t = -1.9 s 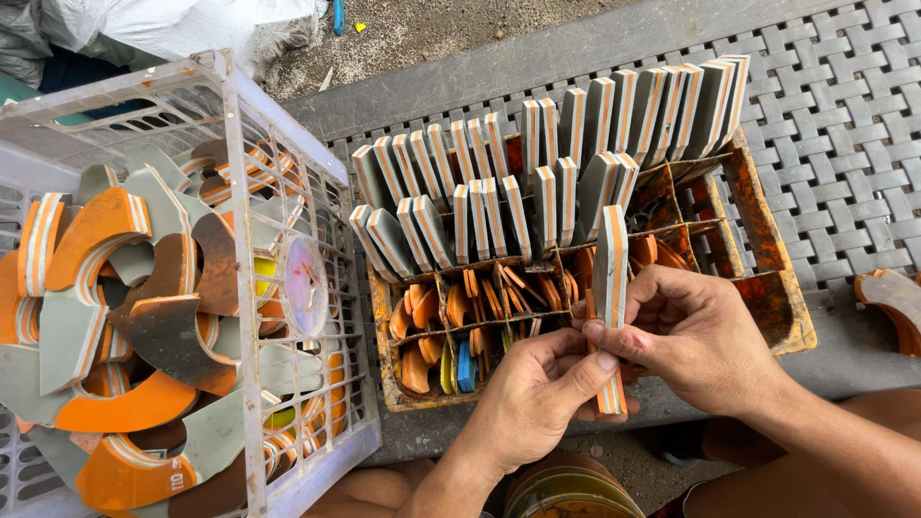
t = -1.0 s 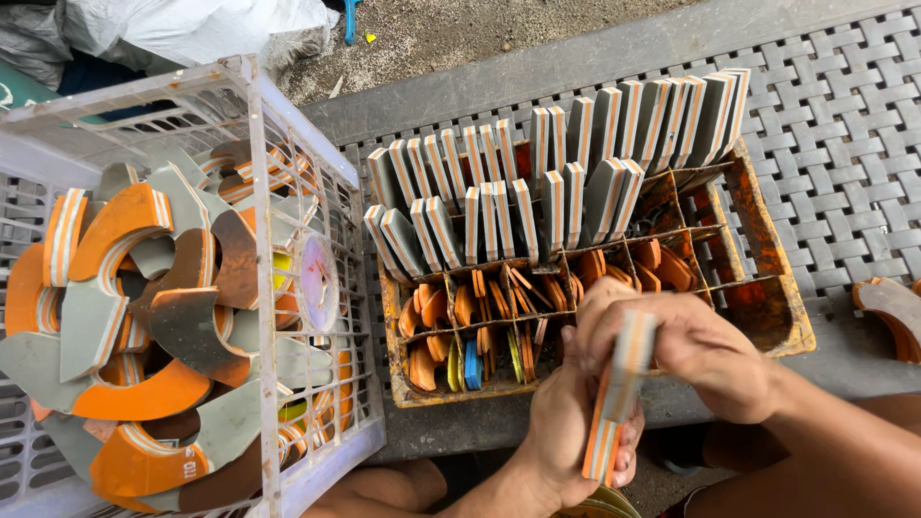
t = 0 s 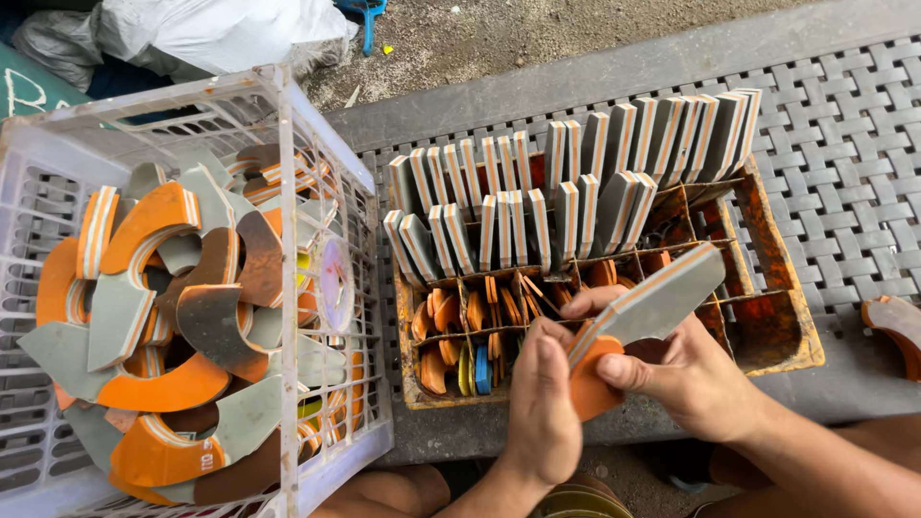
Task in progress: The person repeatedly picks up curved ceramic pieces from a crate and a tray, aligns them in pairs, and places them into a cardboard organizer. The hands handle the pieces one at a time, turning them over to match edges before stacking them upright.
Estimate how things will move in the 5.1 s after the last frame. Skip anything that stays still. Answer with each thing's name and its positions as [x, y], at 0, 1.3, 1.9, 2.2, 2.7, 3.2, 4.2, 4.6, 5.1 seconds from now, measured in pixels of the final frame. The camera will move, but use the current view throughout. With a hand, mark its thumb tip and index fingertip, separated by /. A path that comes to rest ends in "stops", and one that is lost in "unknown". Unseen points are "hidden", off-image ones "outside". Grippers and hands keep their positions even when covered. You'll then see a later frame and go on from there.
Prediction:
gray layered piece with orange handle: [633, 324] [637, 427] [169, 299] [161, 399] [169, 373] stops
gray layered curved piece: [639, 210] [639, 210] [639, 210] [639, 210] [639, 210] [636, 195] [659, 168] [675, 273] [533, 291]
left hand: [543, 340]/[589, 358] [593, 372]/[638, 454] [277, 375]/[223, 349] [191, 427]/[143, 419] [590, 406]/[564, 404] [594, 397]/[567, 408] [592, 403]/[572, 406] [648, 406]/[581, 310] [549, 320]/[548, 294]
right hand: [619, 373]/[589, 317] [646, 382]/[641, 396] [790, 198]/[801, 208] [745, 211]/[768, 215] [650, 234]/[657, 168] [628, 206]/[629, 171] [685, 130]/[690, 110] [683, 256]/[725, 254] [692, 261]/[685, 240]

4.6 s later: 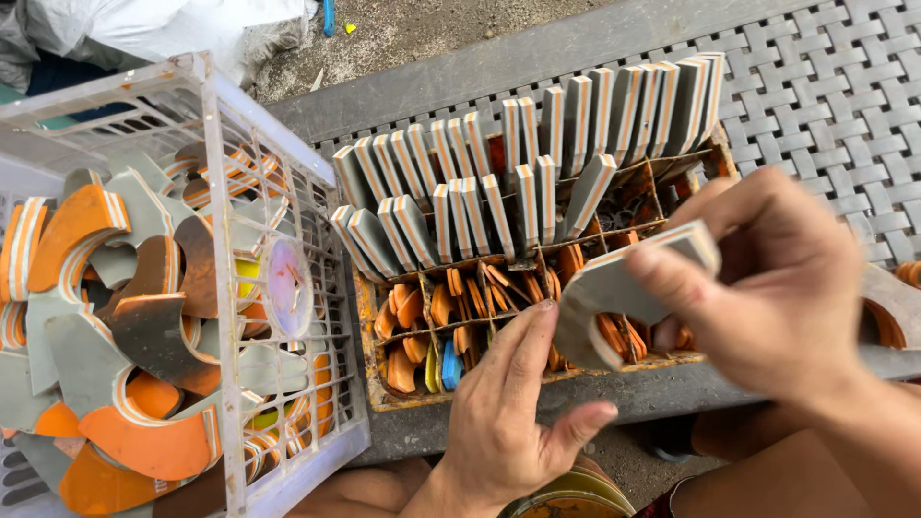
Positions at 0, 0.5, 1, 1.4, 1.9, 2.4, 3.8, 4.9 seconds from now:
gray layered curved piece: [633, 281] [489, 296] [499, 290] [507, 291] [505, 290] [528, 313] stops
thin orange curved piece: hidden hidden hidden hidden [654, 247] [566, 359] [564, 369] [563, 372]
left hand: [619, 413]/[544, 311] [515, 320]/[516, 290] [516, 321]/[520, 297] [512, 321]/[525, 296] [510, 319]/[526, 294] [542, 343]/[558, 325] stops
right hand: [651, 249]/[697, 243] [667, 246]/[659, 223] [640, 261]/[634, 235] [647, 270]/[627, 223] [683, 268]/[693, 220] [580, 352]/[568, 301] [567, 352]/[559, 302] [570, 351]/[557, 300]

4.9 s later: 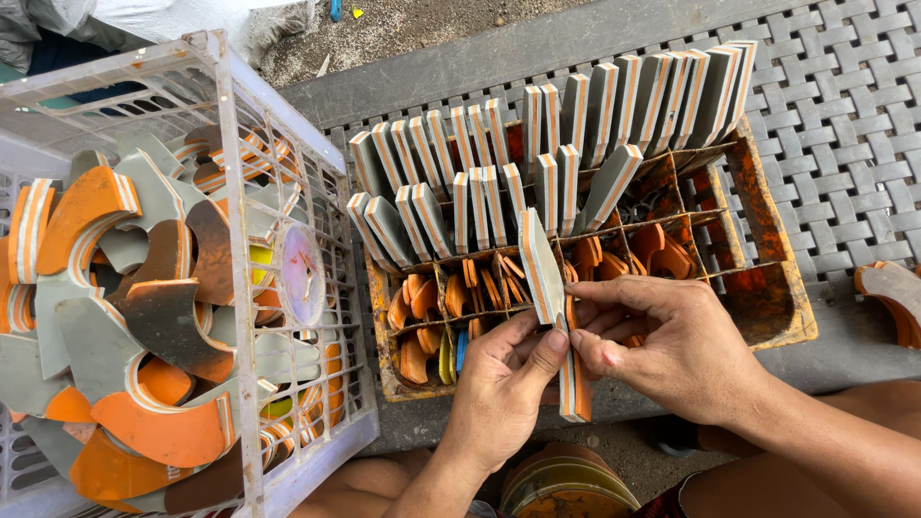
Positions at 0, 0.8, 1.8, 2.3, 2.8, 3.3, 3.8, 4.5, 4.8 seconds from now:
gray layered curved piece: [548, 299] [549, 298] [612, 286] [610, 282] [612, 279] [577, 266] [594, 279] [588, 325] [582, 317]
thin orange curved piece: [578, 363] [578, 366] hidden hidden hidden hidden [607, 334] hidden hidden
left hand: [560, 334]/[577, 316] [556, 334]/[575, 317] [583, 387]/[595, 369] [618, 434]/[596, 369] [612, 414]/[591, 341] [602, 382]/[563, 328] [596, 374]/[576, 378] [596, 385]/[597, 360] [594, 377]/[602, 367]
right hand: [587, 342]/[573, 291] [583, 346]/[575, 292] [641, 361]/[590, 293] [626, 352]/[615, 308] [642, 356]/[601, 287] [617, 330]/[589, 292] [608, 315]/[584, 288] [579, 360]/[560, 328] [571, 354]/[558, 333]

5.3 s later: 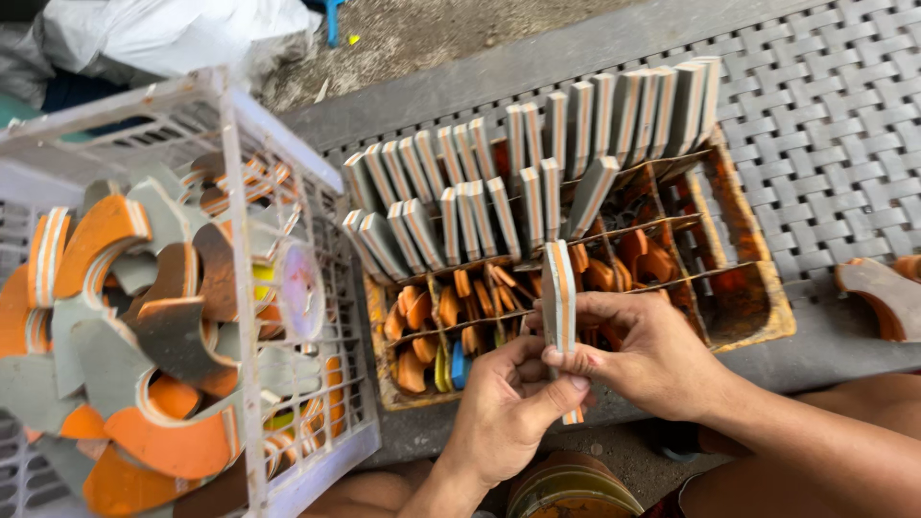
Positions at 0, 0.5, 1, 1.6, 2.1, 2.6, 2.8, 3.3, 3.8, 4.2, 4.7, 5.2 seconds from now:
gray layered curved piece: [560, 314] outside outside [756, 219] [740, 212] [718, 208] [709, 207] [697, 202] [699, 208] [716, 215] [708, 212] [647, 228]
thin orange curved piece: hidden hidden hidden [694, 269] [655, 259] [648, 253] [648, 250] [645, 250] [651, 248] [653, 244] [659, 239] [633, 276]
left hand: [584, 376]/[584, 356] [638, 264]/[613, 248] [625, 248]/[614, 261] [703, 283]/[679, 265] [679, 291]/[648, 259] [669, 287]/[650, 261] [663, 288]/[644, 261] [662, 290]/[643, 264] [660, 296]/[649, 269] [657, 297]/[647, 267] [666, 292]/[662, 261] [628, 299]/[621, 264]
right hand: [555, 353]/[544, 323] [855, 167]/[814, 165] [899, 168]/[849, 141] [706, 263]/[683, 243] [674, 255]/[673, 238] [656, 258]/[645, 242] [651, 260]/[643, 241] [648, 261]/[647, 237] [650, 252]/[650, 230] [650, 258]/[651, 230] [651, 255]/[644, 242] [660, 269]/[639, 242]

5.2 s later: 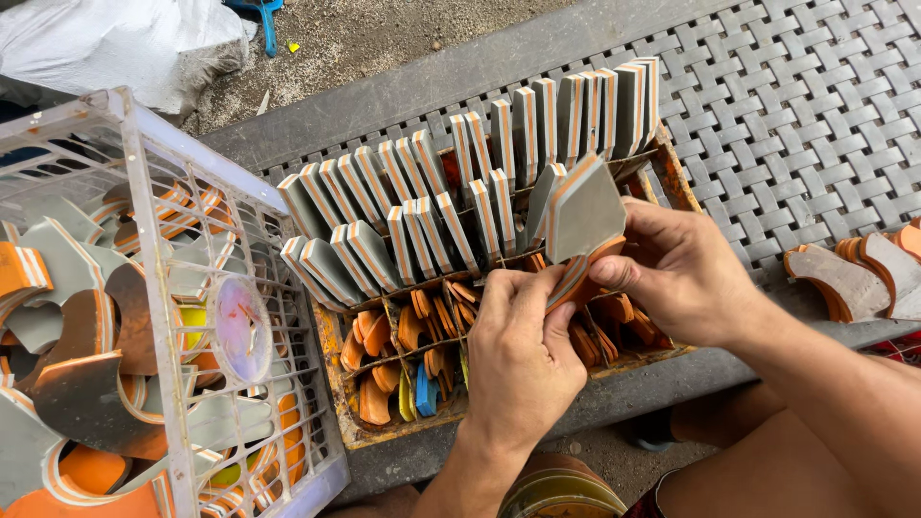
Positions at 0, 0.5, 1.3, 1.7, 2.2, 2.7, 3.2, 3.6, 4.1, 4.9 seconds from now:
gray layered curved piece: [581, 230] [655, 248] [575, 236] [588, 212] [570, 208] [569, 218] [414, 225] outside [133, 251] [133, 251]
gray layered curved piece: [543, 199] [543, 199] [543, 199] [543, 199] [543, 199] [543, 199] [543, 199] [543, 199] [543, 199] [591, 150]
thin orange curved piece: [571, 281] [605, 312] [556, 293] [576, 291] [569, 287] [584, 297] [446, 337] outside [162, 294] [162, 294]
left hand: [569, 305]/[559, 269] [620, 351]/[648, 308] [593, 286]/[563, 307] [622, 332]/[593, 281] [620, 311]/[586, 259] [617, 312]/[576, 269] [482, 377]/[421, 344] [13, 450]/outside [125, 320]/[15, 273] [547, 287]/[516, 253]
right hand: [596, 272]/[576, 244] [645, 294]/[590, 255] [573, 290]/[555, 267] [595, 284]/[562, 261] [589, 274]/[563, 252] [583, 274]/[588, 268] [634, 253]/[607, 198] [617, 262]/[618, 217] [650, 238]/[658, 203] [636, 96]/[641, 97]

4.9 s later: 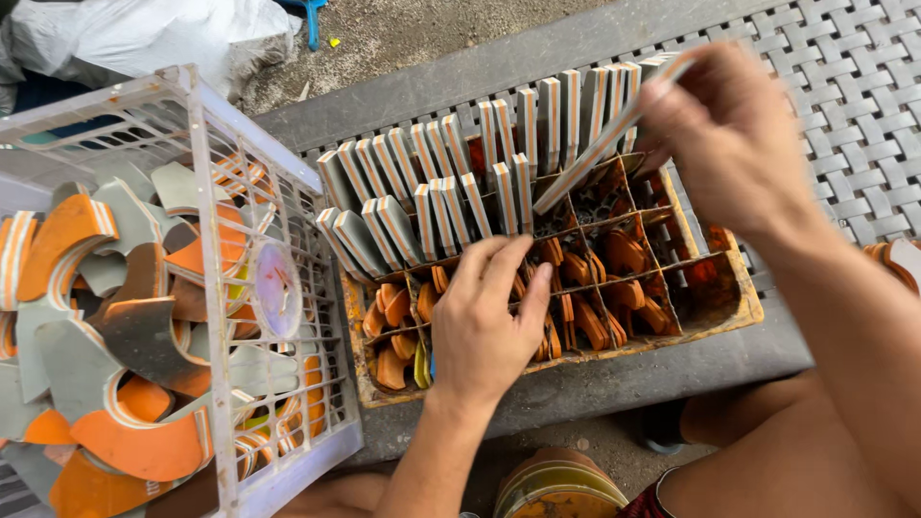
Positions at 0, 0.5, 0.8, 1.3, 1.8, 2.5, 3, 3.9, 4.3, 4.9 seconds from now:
gray layered curved piece: [604, 141] [536, 237] [540, 235] [502, 225] [512, 223] [548, 228] [553, 231] [557, 219] [544, 212] [542, 218]
thin orange curved piece: hidden hidden hidden hidden hidden [608, 261] [580, 281] [577, 279] [571, 271] [569, 278]
left hand: [556, 267]/[530, 235] [547, 265]/[541, 232] [548, 265]/[542, 234] [516, 246]/[543, 245] [525, 256]/[549, 237] [558, 268]/[565, 236] [563, 274]/[566, 240] [573, 280]/[578, 234] [562, 279]/[569, 242] [558, 284]/[566, 260]
right hand: [648, 91]/[654, 94] [634, 265]/[632, 237] [634, 265]/[634, 254] [646, 247]/[612, 239] [653, 245]/[605, 235] [605, 243]/[596, 193] [577, 260]/[567, 226] [576, 257]/[573, 226] [575, 339]/[568, 197] [565, 353]/[566, 214]

